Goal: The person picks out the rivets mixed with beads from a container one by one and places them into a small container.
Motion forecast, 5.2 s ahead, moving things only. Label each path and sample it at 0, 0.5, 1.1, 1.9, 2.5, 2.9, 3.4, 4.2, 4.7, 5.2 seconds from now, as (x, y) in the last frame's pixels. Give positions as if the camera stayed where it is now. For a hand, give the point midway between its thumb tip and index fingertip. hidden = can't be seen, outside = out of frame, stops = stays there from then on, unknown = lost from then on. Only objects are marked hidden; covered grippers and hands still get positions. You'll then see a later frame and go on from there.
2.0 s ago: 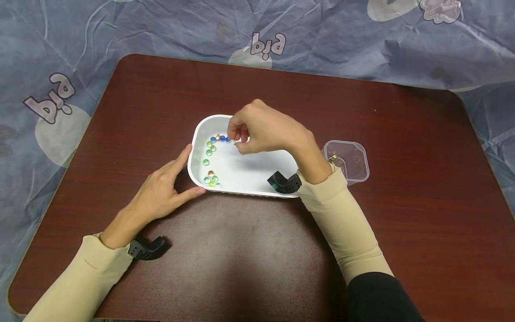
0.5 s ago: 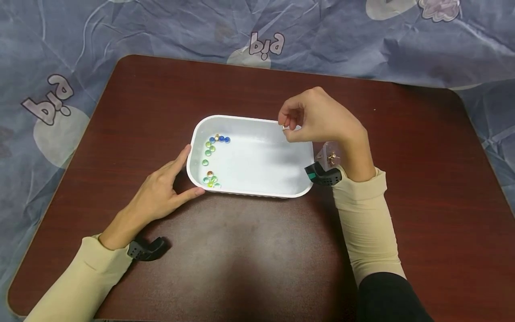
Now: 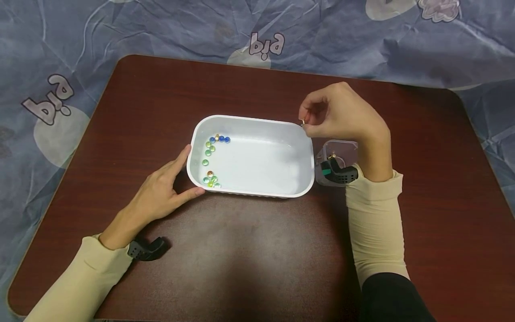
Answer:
small gold rivet: (303, 123) (321, 119) (338, 118) (356, 116) hidden hidden hidden hidden hidden hidden
right hand: (314, 123) (330, 123) (346, 120) (364, 120) (377, 116) (373, 115) (371, 117) (351, 113) (334, 107) (314, 104)

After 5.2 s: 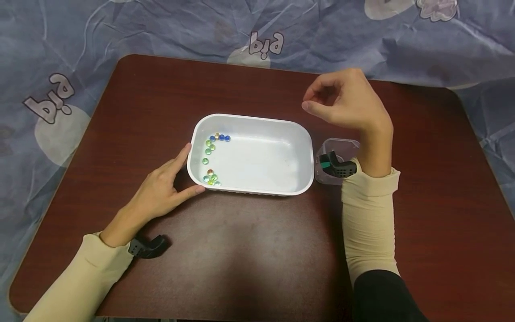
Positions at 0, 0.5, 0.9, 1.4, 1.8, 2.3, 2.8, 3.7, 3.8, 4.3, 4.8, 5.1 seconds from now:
right hand: (313, 102) (286, 98) (267, 87) (242, 96) (233, 117) (231, 135) (225, 141) stops

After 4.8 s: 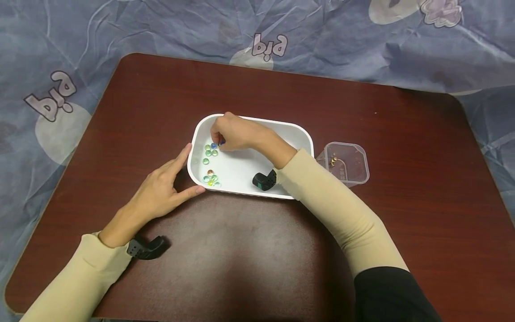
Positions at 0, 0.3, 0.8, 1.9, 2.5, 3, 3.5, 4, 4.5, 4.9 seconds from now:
small gold rivet: hidden hidden hidden (222, 139) (230, 133) (245, 132) (264, 129) (279, 125) (297, 122) (310, 118)
right hand: (226, 145) (226, 146) (226, 144) (231, 139) (236, 135) (251, 134) (269, 129) (285, 126) (305, 123) (318, 119)

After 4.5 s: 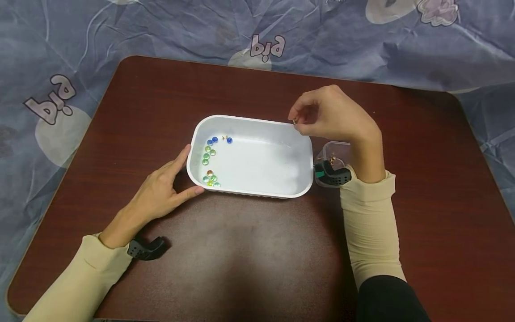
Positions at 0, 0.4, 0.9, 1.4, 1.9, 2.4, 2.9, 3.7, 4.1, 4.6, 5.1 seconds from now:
small gold rivet: (295, 122) (308, 118) (321, 119) (338, 119) (349, 122) (357, 123) (362, 124) hidden hidden hidden hidden
right hand: (303, 123) (316, 119) (330, 120) (345, 122) (356, 127) (363, 127) (368, 131) (365, 128) (361, 128) (350, 127) (331, 123)

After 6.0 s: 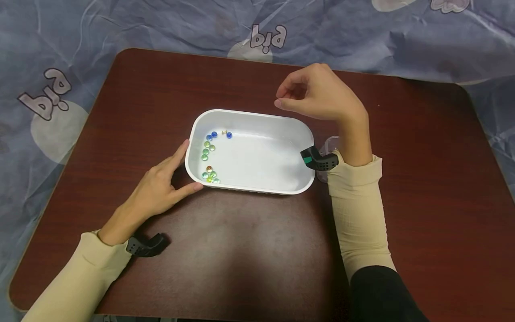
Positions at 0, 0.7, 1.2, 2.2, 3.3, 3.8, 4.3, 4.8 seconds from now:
right hand: (286, 103) (250, 99) (234, 104) (234, 134) (233, 134) (232, 137) stops

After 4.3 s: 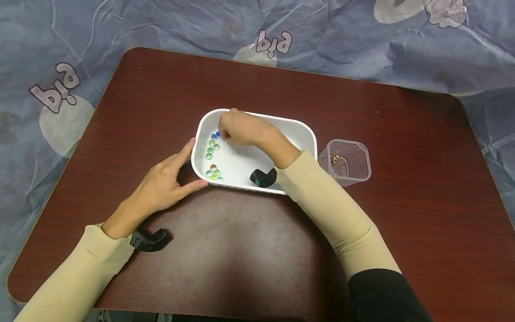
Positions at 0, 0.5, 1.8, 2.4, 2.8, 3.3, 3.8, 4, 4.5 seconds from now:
small gold rivet: hidden hidden (231, 136) (235, 133) (239, 132) (242, 128) (250, 126) (255, 126) (273, 123)
right hand: (234, 138) (235, 139) (238, 135) (243, 133) (246, 133) (248, 128) (256, 128) (262, 127) (281, 123)

